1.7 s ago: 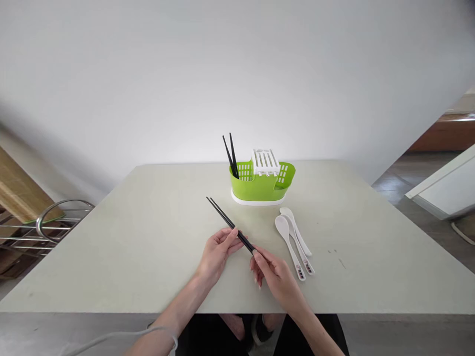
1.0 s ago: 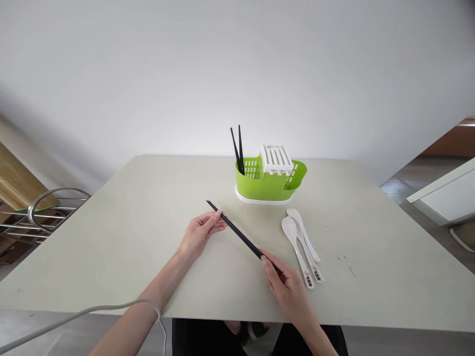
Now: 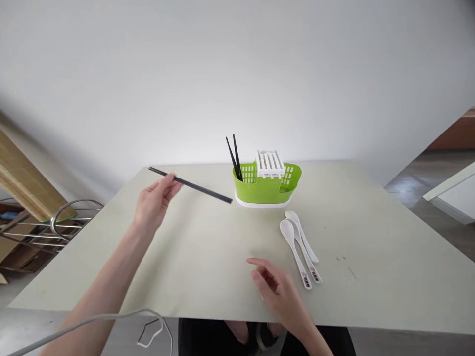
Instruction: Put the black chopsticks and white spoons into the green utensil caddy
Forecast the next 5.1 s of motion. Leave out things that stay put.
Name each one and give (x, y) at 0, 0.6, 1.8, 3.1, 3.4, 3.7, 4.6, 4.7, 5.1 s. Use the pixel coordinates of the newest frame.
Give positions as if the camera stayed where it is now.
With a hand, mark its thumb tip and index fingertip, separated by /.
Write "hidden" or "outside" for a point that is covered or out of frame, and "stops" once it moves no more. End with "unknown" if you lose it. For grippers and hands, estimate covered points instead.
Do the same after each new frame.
black chopsticks: (191, 185) (225, 149) (231, 157) stops
white plastic spoon: (303, 235) (303, 235) (303, 235) (302, 234) (308, 232) (318, 228) (276, 177) (260, 168) (230, 155)
left hand: (173, 175)/(173, 178) (223, 138)/(218, 142) (214, 168)/(214, 181) (196, 197)/(199, 209) (196, 197)/(199, 209) (196, 197)/(199, 210) stops
right hand: (254, 271)/(245, 263) (251, 281)/(242, 277) (249, 277)/(242, 278) (284, 212)/(290, 210) (289, 215)/(294, 215) (296, 212)/(301, 211) (271, 158)/(260, 148) (259, 152)/(249, 137) (228, 160)/(219, 151)

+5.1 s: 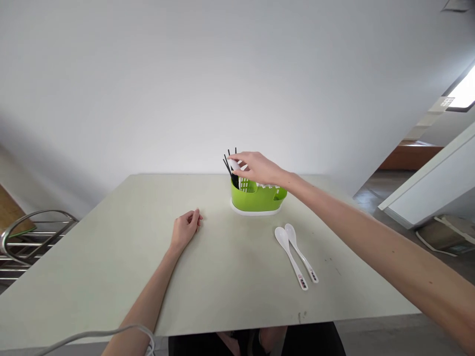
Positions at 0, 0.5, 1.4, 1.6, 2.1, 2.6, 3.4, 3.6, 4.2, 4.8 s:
white plastic spoon: (235, 167) (229, 179) stops
white plastic spoon: (301, 253) (301, 253) (301, 253) (301, 253) (307, 250) (279, 187) (236, 185) (236, 185) (244, 186) (244, 186)
white plastic spoon: (291, 257) (291, 257) (291, 257) (291, 257) (291, 257) (291, 257) (291, 257) (291, 257) (295, 256) (293, 246)
right hand: (235, 171)/(226, 163) (231, 183)/(225, 179) (294, 220)/(290, 222) (297, 230)/(290, 220) (291, 226)/(298, 231) (281, 162)/(287, 170) (244, 179)/(242, 182) (243, 183)/(241, 185) (283, 227)/(281, 221) (278, 228)/(283, 232)

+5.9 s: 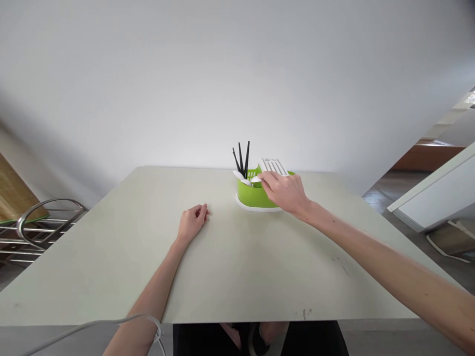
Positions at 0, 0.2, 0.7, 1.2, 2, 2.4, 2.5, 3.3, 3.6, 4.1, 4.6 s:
white plastic spoon: (257, 179) (256, 184) (257, 184) (271, 181) stops
green utensil caddy: (265, 189) (265, 189) (265, 189) (265, 189) (266, 187) (277, 187) (280, 187) (298, 184) stops
left hand: (207, 205)/(208, 217) (207, 205)/(208, 217) (208, 204)/(208, 217) (210, 204)/(210, 217) (208, 203)/(206, 217) (199, 205)/(198, 219) (196, 206)/(195, 219) (186, 209)/(186, 222) (187, 209)/(187, 222) stops
right hand: (265, 178)/(262, 180) (265, 183)/(263, 185) (265, 190)/(259, 185) (287, 205)/(286, 185) (279, 209)/(282, 190) (287, 208)/(292, 190) (291, 207)/(296, 190) (307, 204)/(315, 189) (287, 218)/(299, 206) (256, 218)/(261, 208) (256, 219)/(260, 209)

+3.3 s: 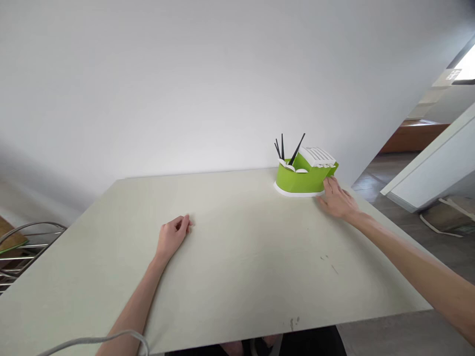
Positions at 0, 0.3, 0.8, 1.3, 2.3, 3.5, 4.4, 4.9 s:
left hand: (190, 215)/(190, 230) (191, 216)/(191, 230) (193, 218)/(193, 231) (193, 219)/(192, 232) (200, 225)/(192, 238) stops
right hand: (318, 195)/(323, 178) (299, 212)/(309, 198) (266, 217)/(269, 205) (266, 217)/(268, 206) (267, 217)/(267, 206) (267, 217)/(267, 207) (313, 193)/(321, 178) (311, 199)/(318, 182)

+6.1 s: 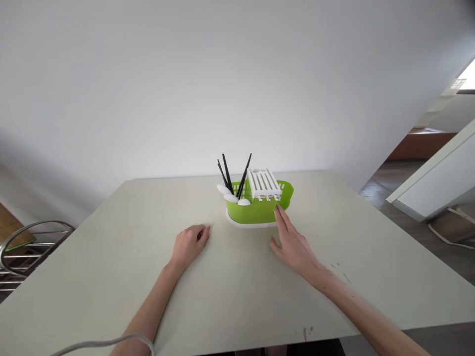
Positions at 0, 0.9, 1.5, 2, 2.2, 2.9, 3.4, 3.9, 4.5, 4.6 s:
black chopsticks: (230, 180) (254, 177) (263, 172) (247, 168) (216, 158) (147, 234) (150, 231) (133, 262) (139, 258) (139, 258)
left hand: (208, 228)/(202, 242) (240, 151)/(231, 160) (258, 159)/(253, 167) (216, 140)/(221, 151) (174, 140)/(183, 146) (154, 191)/(153, 199) (161, 218)/(159, 221) (167, 235)/(156, 224) (150, 267)/(135, 250) (152, 269)/(137, 252)
right hand: (273, 236)/(276, 207) (302, 226)/(296, 222) (302, 225)/(295, 223) (302, 226)/(295, 224) (302, 226)/(295, 224) (302, 229)/(296, 226) stops

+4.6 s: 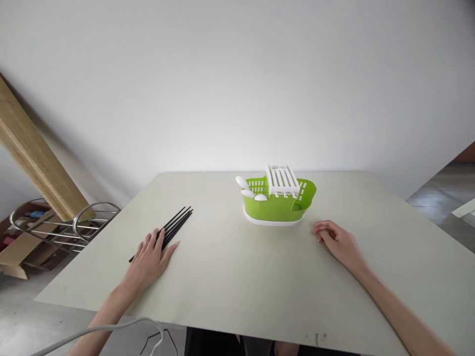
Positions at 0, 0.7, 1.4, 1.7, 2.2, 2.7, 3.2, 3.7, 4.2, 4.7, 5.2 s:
black chopsticks: (163, 235) (163, 241) (167, 248) stops
white plastic spoon: (260, 198) (260, 198) (260, 198) (260, 198) (263, 197) (229, 171) (199, 243) (190, 244) (193, 242) (201, 260) (201, 260)
left hand: (173, 246)/(163, 231) (180, 253)/(174, 235) (232, 215)/(224, 194) (259, 208)/(254, 186) (264, 199)/(266, 196) (201, 157)/(208, 157) (207, 214)/(207, 221) (205, 218)/(202, 224) (205, 217)/(201, 223) (229, 194)/(225, 192) (258, 187)/(256, 193)

